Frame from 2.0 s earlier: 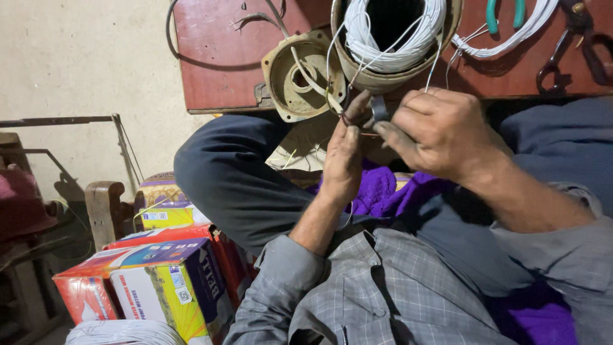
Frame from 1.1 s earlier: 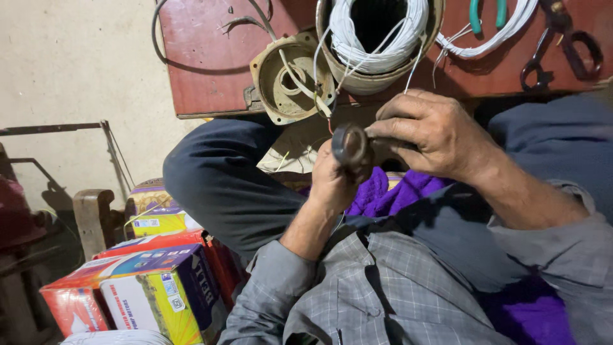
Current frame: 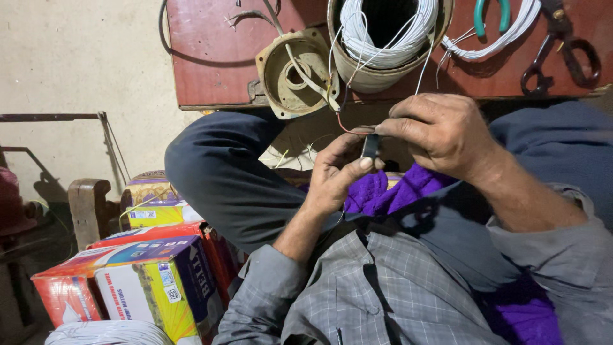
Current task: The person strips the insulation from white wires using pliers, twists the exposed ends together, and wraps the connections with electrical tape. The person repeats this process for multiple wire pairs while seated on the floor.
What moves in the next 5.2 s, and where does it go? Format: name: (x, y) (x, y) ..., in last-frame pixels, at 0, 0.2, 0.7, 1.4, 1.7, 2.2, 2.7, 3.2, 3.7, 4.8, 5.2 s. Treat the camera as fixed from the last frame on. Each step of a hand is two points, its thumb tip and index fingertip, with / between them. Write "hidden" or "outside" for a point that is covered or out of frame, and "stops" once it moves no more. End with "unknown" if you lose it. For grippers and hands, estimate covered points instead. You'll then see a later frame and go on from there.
large black-handled scissors: (558, 24) (558, 24) (558, 24) (558, 24) (558, 24) (558, 24) (558, 19) (564, 25) (555, 47) (568, 67) (496, 153)
left hand: (368, 162)/(372, 133) (363, 163)/(372, 135) (372, 164)/(375, 130) (376, 159)/(378, 123) (374, 159)/(376, 123) (367, 162)/(370, 130) (358, 164)/(365, 131) (354, 162)/(362, 129) (358, 162)/(365, 127) (364, 153)/(364, 126) (367, 155)/(369, 122)
right hand: (404, 142)/(382, 124) (394, 139)/(382, 120) (582, 63)/(602, 41) (562, 105)/(591, 74) (554, 102)/(588, 66) (544, 86)/(590, 32) (508, 87)/(559, 28) (515, 80)/(578, 44) (517, 96)/(591, 44) (528, 98)/(550, 72) (517, 219)/(522, 148)

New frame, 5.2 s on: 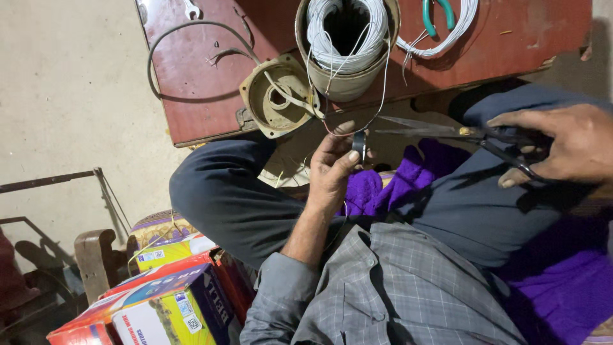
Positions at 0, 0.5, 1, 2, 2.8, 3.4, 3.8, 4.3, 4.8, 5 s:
black electrical tape roll: (359, 146) (363, 145) (363, 148) (337, 172) hidden hidden (334, 157) (328, 163) (351, 182) (358, 181)
large black-handled scissors: (471, 133) (476, 125) (459, 126) (529, 103) (585, 139) (584, 150) (594, 161) (592, 150) (569, 184) (569, 184)
left hand: (355, 155)/(352, 125) (362, 158)/(342, 118) (364, 162)/(339, 115) (345, 157)/(341, 153) (352, 132)/(345, 126) (340, 123)/(335, 140) (352, 142)/(342, 126) (344, 156)/(327, 127) (300, 177)/(340, 125) (317, 180)/(356, 131)
right hand: (506, 189)/(494, 125) (523, 177)/(508, 110) (516, 170)/(496, 108) (519, 169)/(537, 121) (531, 190)/(563, 182) (544, 198)/(567, 208) (544, 197)/(563, 202) (552, 207)/(566, 201) (422, 211)/(432, 202) (365, 219)/(372, 192)

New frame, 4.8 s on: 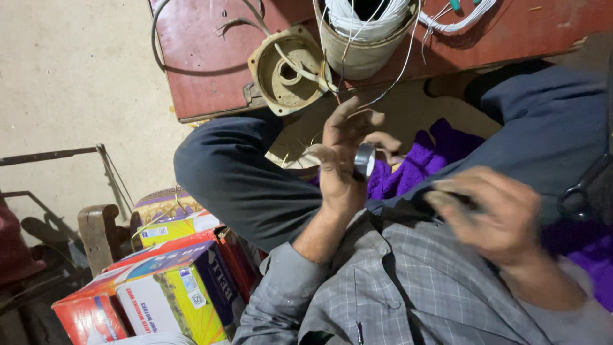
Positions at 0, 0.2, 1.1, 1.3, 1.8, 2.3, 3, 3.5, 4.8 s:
black electrical tape roll: (364, 161) (372, 161) (398, 173) (397, 174) (389, 172) (403, 106) (391, 36) (389, 79) (359, 86)
pair of white wires spliced to a black lead: (346, 52) (346, 52) (346, 52) (346, 52) (346, 52) (346, 52) (346, 52) (353, 69) (346, 78)
left hand: (312, 153)/(355, 101) (330, 157)/(371, 108) (377, 176)/(382, 160) (378, 178)/(382, 160) (368, 165)/(366, 166) (337, 106)/(327, 77) (301, 89)/(284, 52) (342, 97)/(332, 58) (333, 82)/(328, 58)
right hand: (437, 194)/(448, 185) (377, 200)/(385, 172) (402, 202)/(404, 182) (403, 202)/(405, 183) (400, 197)/(401, 178) (416, 124)/(409, 113) (428, 37)/(408, 29) (416, 92)/(397, 79) (375, 106)/(366, 88)

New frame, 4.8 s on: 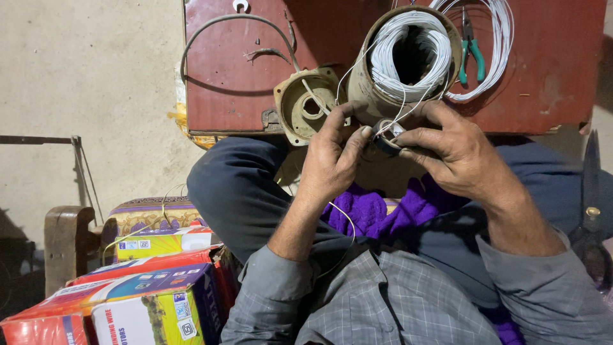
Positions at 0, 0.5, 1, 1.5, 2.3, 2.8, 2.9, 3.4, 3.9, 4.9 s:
black electrical tape roll: (388, 138) (393, 151) (382, 151) (372, 122) (394, 156) (373, 142) (370, 128) (395, 132) (392, 139) (375, 117)
pair of white wires spliced to a black lead: (382, 130) (388, 137) (400, 136) (391, 134) (393, 135) (403, 133) (401, 132) (417, 122) (399, 124) (405, 119)
left hand: (365, 130)/(363, 107) (372, 142)/(376, 134) (375, 172)/(385, 142) (376, 140)/(370, 153) (372, 150)/(369, 151) (369, 163)/(375, 145) (372, 160)/(375, 146) (386, 157)/(386, 141) (378, 143)/(371, 144) (373, 156)/(376, 141)
right hand: (400, 158)/(395, 141) (406, 172)/(404, 156) (384, 177)/(391, 154) (395, 157)/(394, 124) (394, 150)/(382, 137) (391, 158)/(389, 137) (380, 143)/(394, 114) (400, 130)/(399, 121) (401, 133)/(383, 117) (372, 129)/(393, 102)

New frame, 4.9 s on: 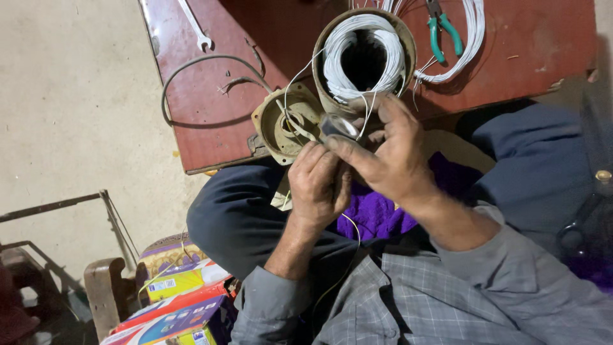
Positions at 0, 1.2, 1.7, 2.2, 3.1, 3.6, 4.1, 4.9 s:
black electrical tape roll: (338, 129) (382, 165) (343, 130) (376, 147) (385, 132) (391, 134) (409, 134) (391, 141)
pair of white wires spliced to a black lead: (363, 129) (367, 140) (367, 134) (371, 134) (391, 122) (398, 110) (394, 120) (377, 113)
left hand: (349, 166)/(346, 153) (353, 158)/(350, 146) (350, 163)/(349, 153) (358, 157)/(355, 149) (368, 175)/(366, 140) (378, 153)/(374, 144) (374, 152)/(374, 134) (356, 165)/(356, 145)
right hand: (337, 143)/(354, 111) (378, 150)/(366, 149) (356, 144)/(361, 122) (377, 132)/(370, 138) (398, 145)/(393, 129) (383, 113)/(380, 105) (409, 122)/(393, 120) (359, 120)/(362, 115)

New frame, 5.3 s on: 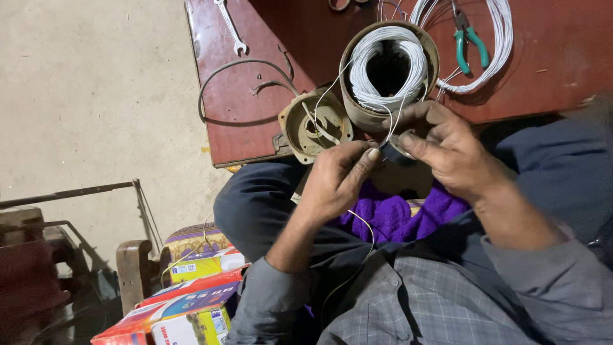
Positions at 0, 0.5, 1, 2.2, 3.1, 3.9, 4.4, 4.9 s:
black electrical tape roll: (398, 149) (404, 162) (367, 136) (376, 140) (391, 141) (375, 133) (383, 145) (385, 139)
pair of white wires spliced to a black lead: (390, 134) (392, 141) (390, 132) (401, 142) (402, 137) (393, 142) (393, 140) (404, 134)
left hand: (377, 155)/(375, 154) (372, 162)/(375, 147) (373, 164)/(374, 151) (358, 172)/(362, 126) (383, 169)/(380, 157) (376, 146)/(366, 160) (378, 142)/(365, 161) (384, 156)/(372, 162)
right hand: (403, 139)/(394, 128) (400, 143)/(389, 147) (379, 144)/(377, 134) (394, 163)/(395, 129) (374, 133)/(421, 104) (412, 127)/(400, 105) (402, 153)/(406, 135) (386, 137)/(395, 123)

